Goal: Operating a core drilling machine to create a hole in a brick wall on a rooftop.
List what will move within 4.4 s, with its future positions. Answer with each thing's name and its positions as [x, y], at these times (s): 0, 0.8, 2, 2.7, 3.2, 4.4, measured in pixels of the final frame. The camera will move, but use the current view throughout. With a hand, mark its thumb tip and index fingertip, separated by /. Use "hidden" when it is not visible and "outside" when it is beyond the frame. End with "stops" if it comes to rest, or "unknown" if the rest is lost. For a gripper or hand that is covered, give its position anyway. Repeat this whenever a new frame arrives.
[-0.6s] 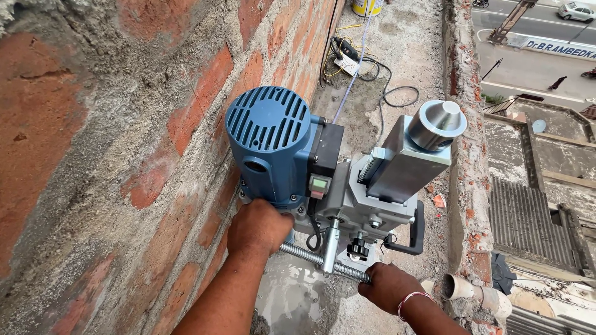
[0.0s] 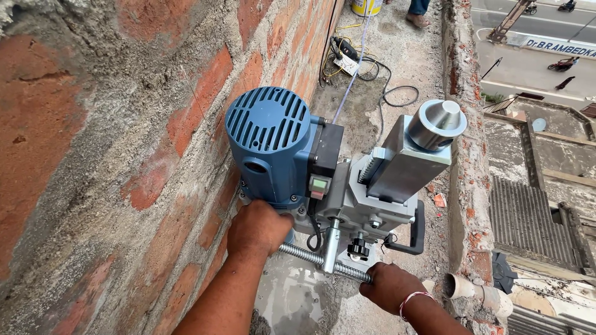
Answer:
left hand: [289, 222]/[272, 223] [289, 221]/[274, 227] [260, 207]/[260, 218] [251, 212]/[240, 214] [255, 212]/[242, 219] [258, 211]/[245, 220]
right hand: [362, 287]/[374, 290] [364, 286]/[375, 288] [367, 287]/[375, 281] [371, 283]/[373, 277] [365, 290]/[377, 287] [369, 290]/[382, 286]

